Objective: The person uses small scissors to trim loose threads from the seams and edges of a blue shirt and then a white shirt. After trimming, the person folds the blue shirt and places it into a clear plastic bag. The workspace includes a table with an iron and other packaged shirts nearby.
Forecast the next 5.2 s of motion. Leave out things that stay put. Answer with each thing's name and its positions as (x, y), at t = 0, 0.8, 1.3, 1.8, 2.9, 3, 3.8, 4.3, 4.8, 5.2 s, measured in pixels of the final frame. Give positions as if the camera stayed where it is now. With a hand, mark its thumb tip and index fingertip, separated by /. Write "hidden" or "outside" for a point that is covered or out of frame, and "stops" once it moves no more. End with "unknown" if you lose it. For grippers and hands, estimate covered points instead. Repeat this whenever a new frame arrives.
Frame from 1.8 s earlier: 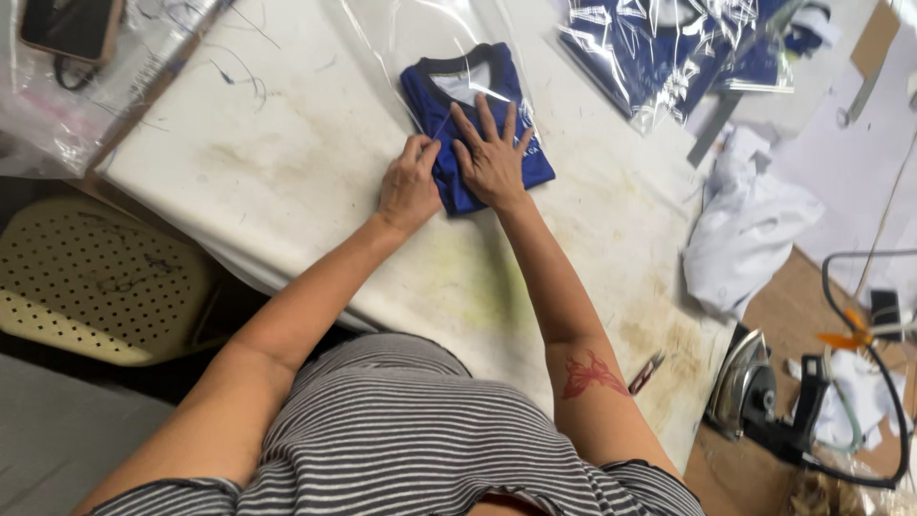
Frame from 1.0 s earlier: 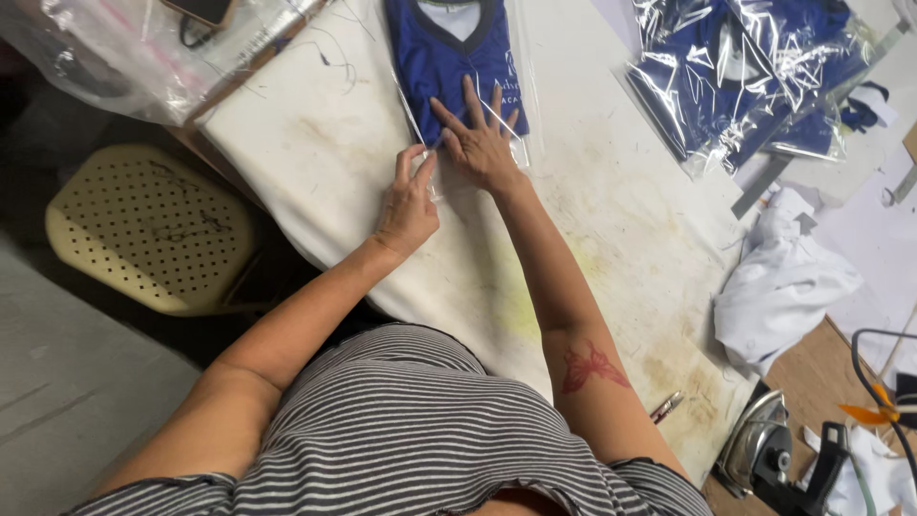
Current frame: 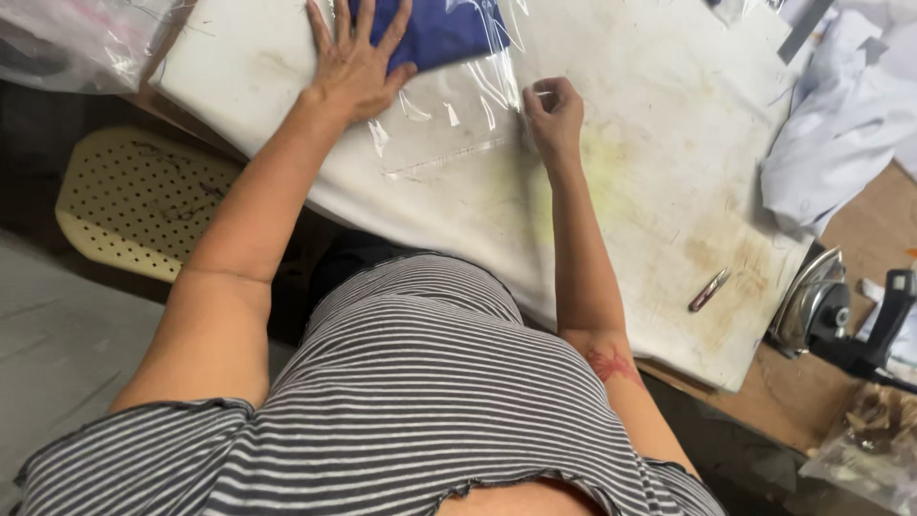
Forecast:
folded blue shirt: (437, 26) (440, 59) (452, 68) (452, 68) (448, 76) (453, 75) (455, 61) (428, 115) outside outside
clear plastic bag: (441, 72) (454, 101) (451, 92) (446, 94) (451, 76) (456, 75) (455, 57) (428, 111) outside outside
left hand: (415, 70)/outside (409, 129)/(429, 89) (340, 124)/(401, 106) (348, 140)/(377, 129) (356, 62)/(345, 85) (352, 62)/(333, 62) (467, 62)/(465, 10) (358, 114)/(306, 72) (358, 135)/(322, 97) (357, 145)/(323, 109)
right hand: (530, 88)/(541, 81) (431, 185)/(424, 184) (594, 428)/(593, 419) (518, 178)/(504, 157) (531, 91)/(530, 122) (531, 96)/(541, 114) (478, 60)/(495, 16) (509, 39)/(521, 38) outside outside

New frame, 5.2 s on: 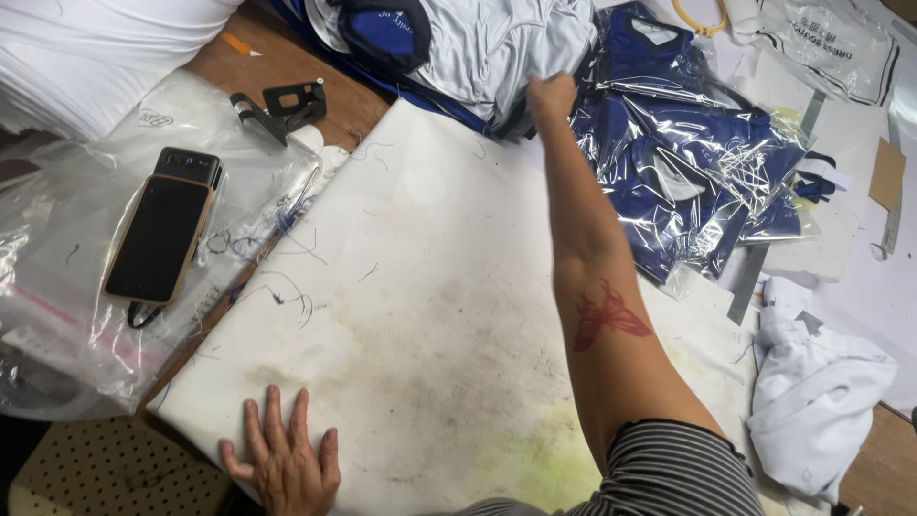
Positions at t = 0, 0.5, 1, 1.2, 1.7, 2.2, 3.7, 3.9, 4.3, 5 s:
white shirt with navy trim: (502, 57) (463, 327) outside (510, 438) (523, 420) (549, 431) (558, 445) (568, 446) (569, 449) (528, 455)
small thread scissors: outside outside outside (722, 511) (720, 467) (492, 377) (503, 385) (519, 386) (523, 374) (529, 384)
left hand: (329, 428)/(300, 394) (464, 364)/(458, 328) (439, 333)/(436, 287) (374, 334)/(383, 280) (426, 386)/(430, 376) (464, 350)/(450, 343) (479, 359)/(484, 346) (476, 375)/(477, 345) (476, 390)/(476, 353) (482, 365)/(472, 360)
right hand: (532, 61)/(547, 73) outside/(677, 490) outside outside (694, 468)/(713, 452) (499, 377)/(490, 374) (514, 381)/(498, 385) (527, 385)/(511, 387) (498, 369)/(494, 373) (508, 375)/(519, 379)

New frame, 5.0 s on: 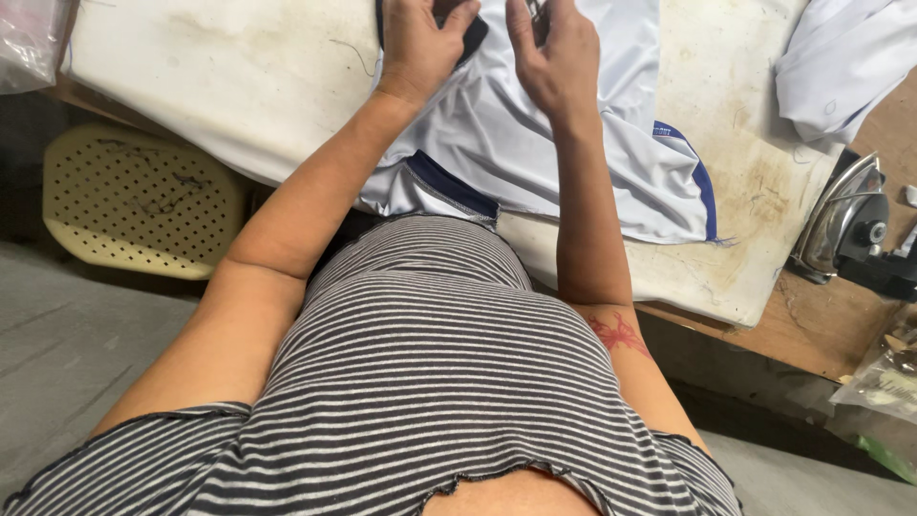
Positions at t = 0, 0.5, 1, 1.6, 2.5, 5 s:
white shirt with navy trim: (537, 122) (530, 125) (530, 114) (542, 118) (572, 107) (520, 131)
small thread scissors: (536, 14) (475, 0) (523, 35) (566, 67) (517, 38) (600, 202)
left hand: outside outside (418, 37)/(399, 28) (479, 47)/(462, 12) (483, 38)/outside (310, 98)/(328, 83)
right hand: (510, 1)/(524, 11) (469, 10)/outside (569, 2)/outside (552, 62)/(557, 62) (489, 28)/(495, 33) (592, 192)/(606, 178)

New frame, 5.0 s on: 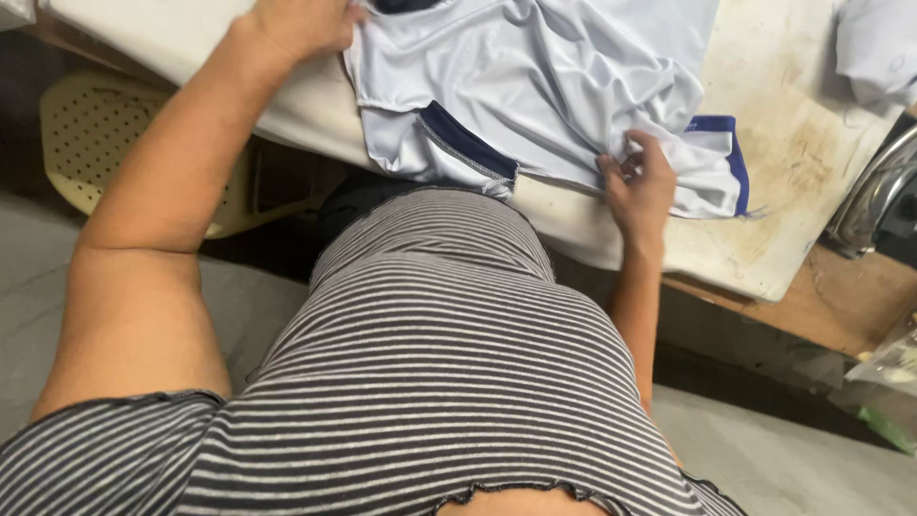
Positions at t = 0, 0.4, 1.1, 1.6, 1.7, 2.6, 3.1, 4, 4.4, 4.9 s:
white shirt with navy trim: (545, 86) (572, 67) (585, 41) (569, 35) (573, 29) (582, 36) (589, 37) (615, 30) (550, 8) (575, 10)
small thread scissors: (628, 168) (615, 98) (613, 78) (599, 74) (591, 77) (529, 102) (558, 81) (563, 8) (580, 26) (518, 52)
left hand: (315, 44)/(334, 27) (460, 62)/(482, 47) (541, 100)/(541, 70) (505, 97)/(546, 55) (506, 91)/(551, 44) (507, 111)/(564, 78) (499, 92)/(534, 6) (484, 68)/(487, 55) (486, 56)/(501, 22) (497, 74)/(518, 43)
right hand: (619, 157)/(636, 142) (596, 76)/(607, 76) (568, 81)/(568, 85) (626, 47)/(596, 63) (579, 78)/(564, 104) (538, 101)/(541, 118) (524, 99)/(525, 78) (505, 41)/(517, 24) outside/(558, 16) (518, 54)/(533, 79)

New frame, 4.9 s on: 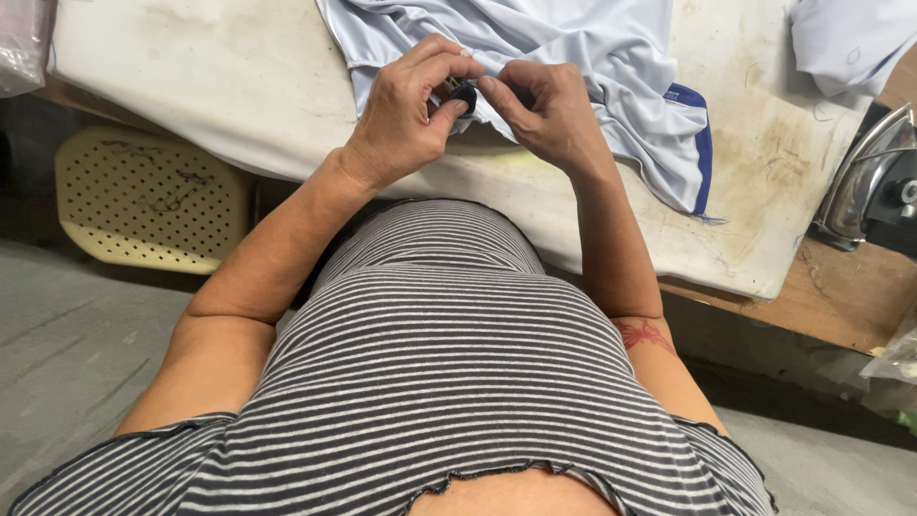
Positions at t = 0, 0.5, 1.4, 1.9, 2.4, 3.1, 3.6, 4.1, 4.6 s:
white shirt with navy trim: (530, 40) (544, 49) (531, 24) (579, 9) (545, 11) (539, 15) outside outside outside
small thread scissors: (484, 82) (493, 83) (538, 71) (540, 51) (524, 83) (524, 83) (616, 20) (558, 18) (552, 30)
left hand: (466, 103)/(481, 74) (458, 108)/(470, 60) (476, 73)/(478, 55) (499, 64)/(490, 45) (477, 75)/(472, 75) (476, 97)/(472, 97) (542, 3)/outside (529, 12)/outside (532, 23)/(536, 12)
right hand: (484, 83)/(501, 104) (471, 104)/(474, 91) (506, 66)/(513, 49) (513, 40)/(513, 47) (496, 77)/(494, 83) (506, 83)/(508, 99) (566, 10)/outside (552, 13)/(556, 44) (542, 23)/(546, 48)

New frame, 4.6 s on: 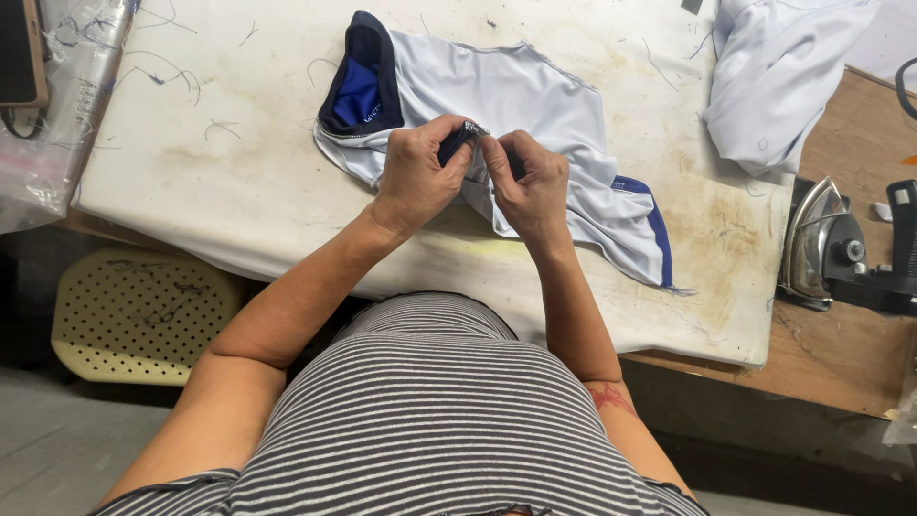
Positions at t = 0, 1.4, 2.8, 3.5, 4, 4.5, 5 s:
white shirt with navy trim: (487, 115) (488, 120) (499, 123) (495, 147) (497, 139) (519, 133) (505, 189)
small thread scissors: (494, 143) (509, 158) (505, 138) (567, 175) (526, 214) (613, 202) (549, 260)
left hand: (476, 140)/(478, 132) (481, 159)/(479, 156) (473, 141)/(477, 136) (384, 103)/(360, 75) (421, 161)/(420, 155) (328, 111)/(347, 87) (397, 150)/(404, 143)
right hand: (484, 139)/(492, 157) (487, 139)/(486, 141) (509, 136)/(500, 158) (549, 159)/(552, 169) (496, 210)/(512, 179) (586, 205)/(604, 178) (539, 265)/(548, 250)

